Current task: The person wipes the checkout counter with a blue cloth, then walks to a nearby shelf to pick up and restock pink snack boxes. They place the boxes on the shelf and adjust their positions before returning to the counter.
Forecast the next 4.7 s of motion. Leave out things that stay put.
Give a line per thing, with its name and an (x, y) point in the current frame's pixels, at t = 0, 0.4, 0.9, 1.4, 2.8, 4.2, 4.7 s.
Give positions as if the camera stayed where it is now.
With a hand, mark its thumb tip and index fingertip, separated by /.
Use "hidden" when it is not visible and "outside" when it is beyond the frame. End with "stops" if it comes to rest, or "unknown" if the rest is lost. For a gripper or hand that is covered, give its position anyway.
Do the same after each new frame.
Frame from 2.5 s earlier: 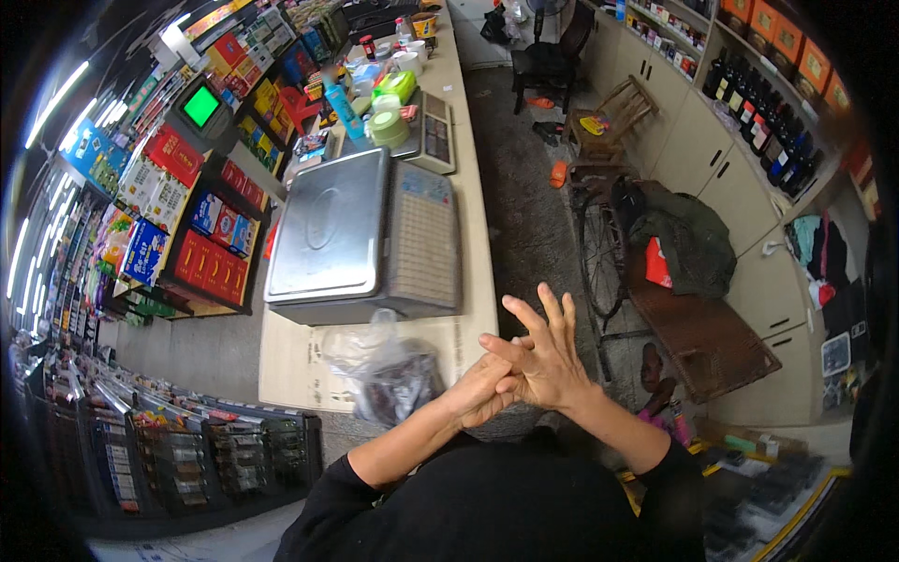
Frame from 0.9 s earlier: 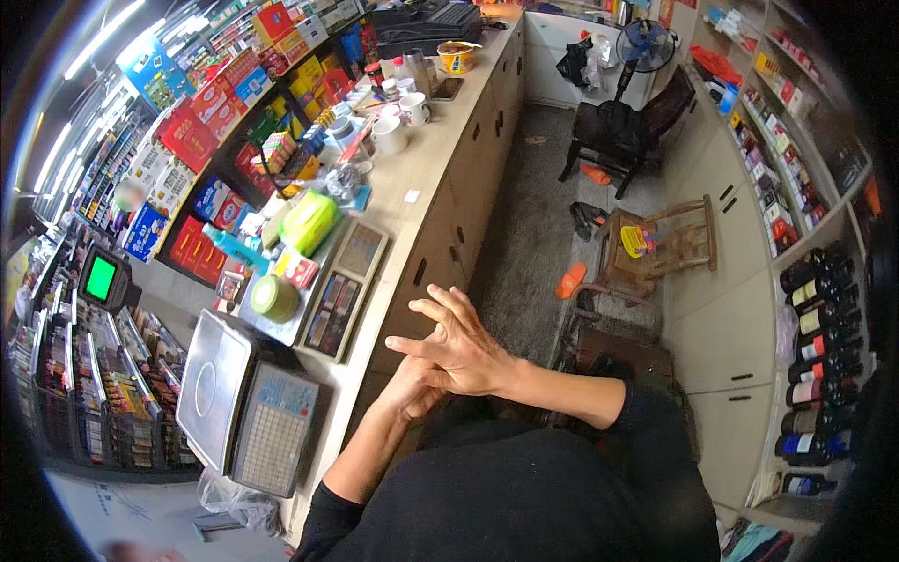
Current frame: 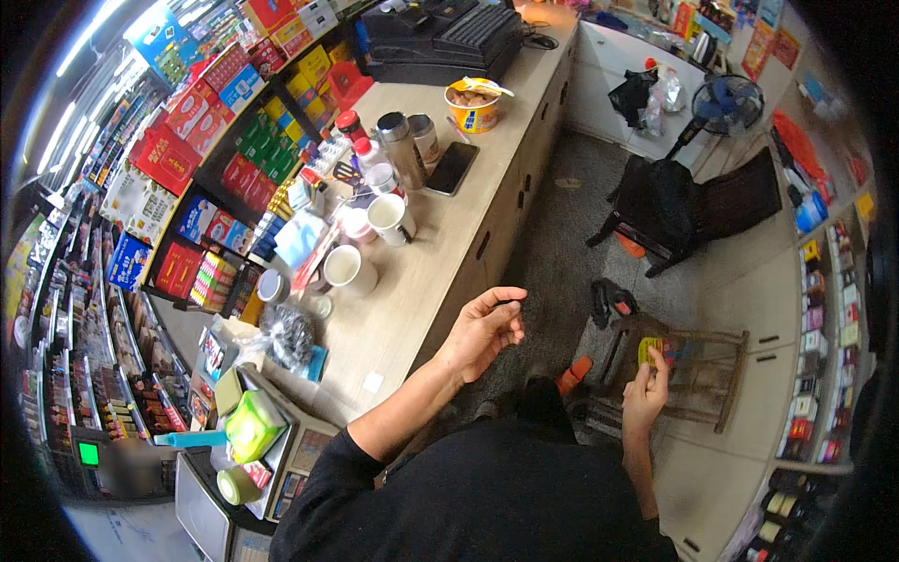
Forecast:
blue cloth: hidden (611, 19) (611, 19) (611, 19) (609, 22) (614, 29) outside
left hand: (516, 302)/(526, 297) (566, 186)/(574, 184) (590, 94)/(596, 94) (572, 58)/(577, 58) (574, 7)/(576, 8) (584, 10)/(585, 11) unknown
right hand: (645, 360)/(646, 344) (624, 208)/(614, 212) (613, 134)/(609, 139) (596, 90)/(593, 93) (609, 35)/(606, 24) (613, 40)/(608, 32) (543, 8)/(536, 3)

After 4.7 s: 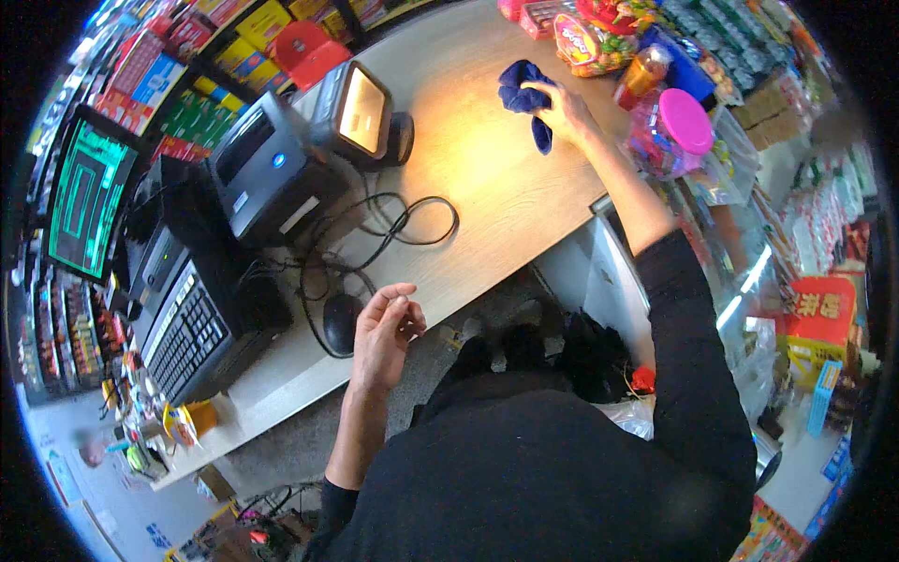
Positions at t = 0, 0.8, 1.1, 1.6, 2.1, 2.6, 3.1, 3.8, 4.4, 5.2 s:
blue cloth: (525, 96) (467, 178) (448, 162) (523, 270) (533, 286) (531, 273) (545, 267) (529, 251) (530, 125) (673, 271)
right hand: (529, 117)/(521, 93) (496, 186)/(476, 174) (475, 174)/(448, 161) (536, 283)/(527, 259) (550, 298)/(547, 270) (536, 277)/(538, 254) (552, 268)/(550, 244) (536, 247)/(532, 224) (538, 134)/(536, 111) (656, 287)/(666, 266)

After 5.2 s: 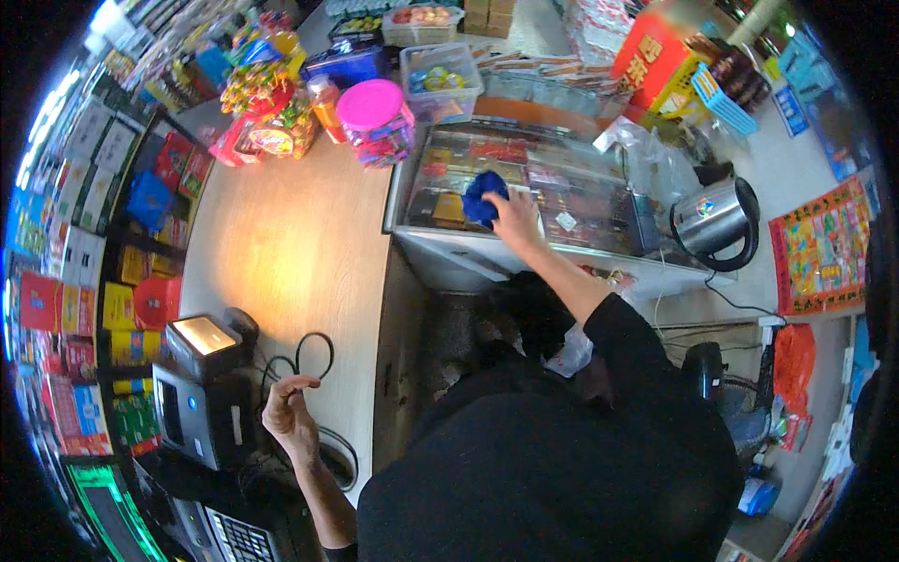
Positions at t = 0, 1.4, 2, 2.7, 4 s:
blue cloth: (485, 198) (481, 166) (488, 174) stops
wooden counter drawer: (398, 344) (398, 344) (390, 388) (391, 382) (470, 380)
left hand: (291, 389)/(305, 385) (420, 367)/(424, 360) (395, 368)/(405, 365) (396, 380)/(407, 369) (449, 438)/(427, 414)
right hand: (491, 221)/(478, 201) (494, 187)/(484, 161) (438, 297)/(428, 288) (449, 356)/(438, 353) (462, 357)/(449, 340)

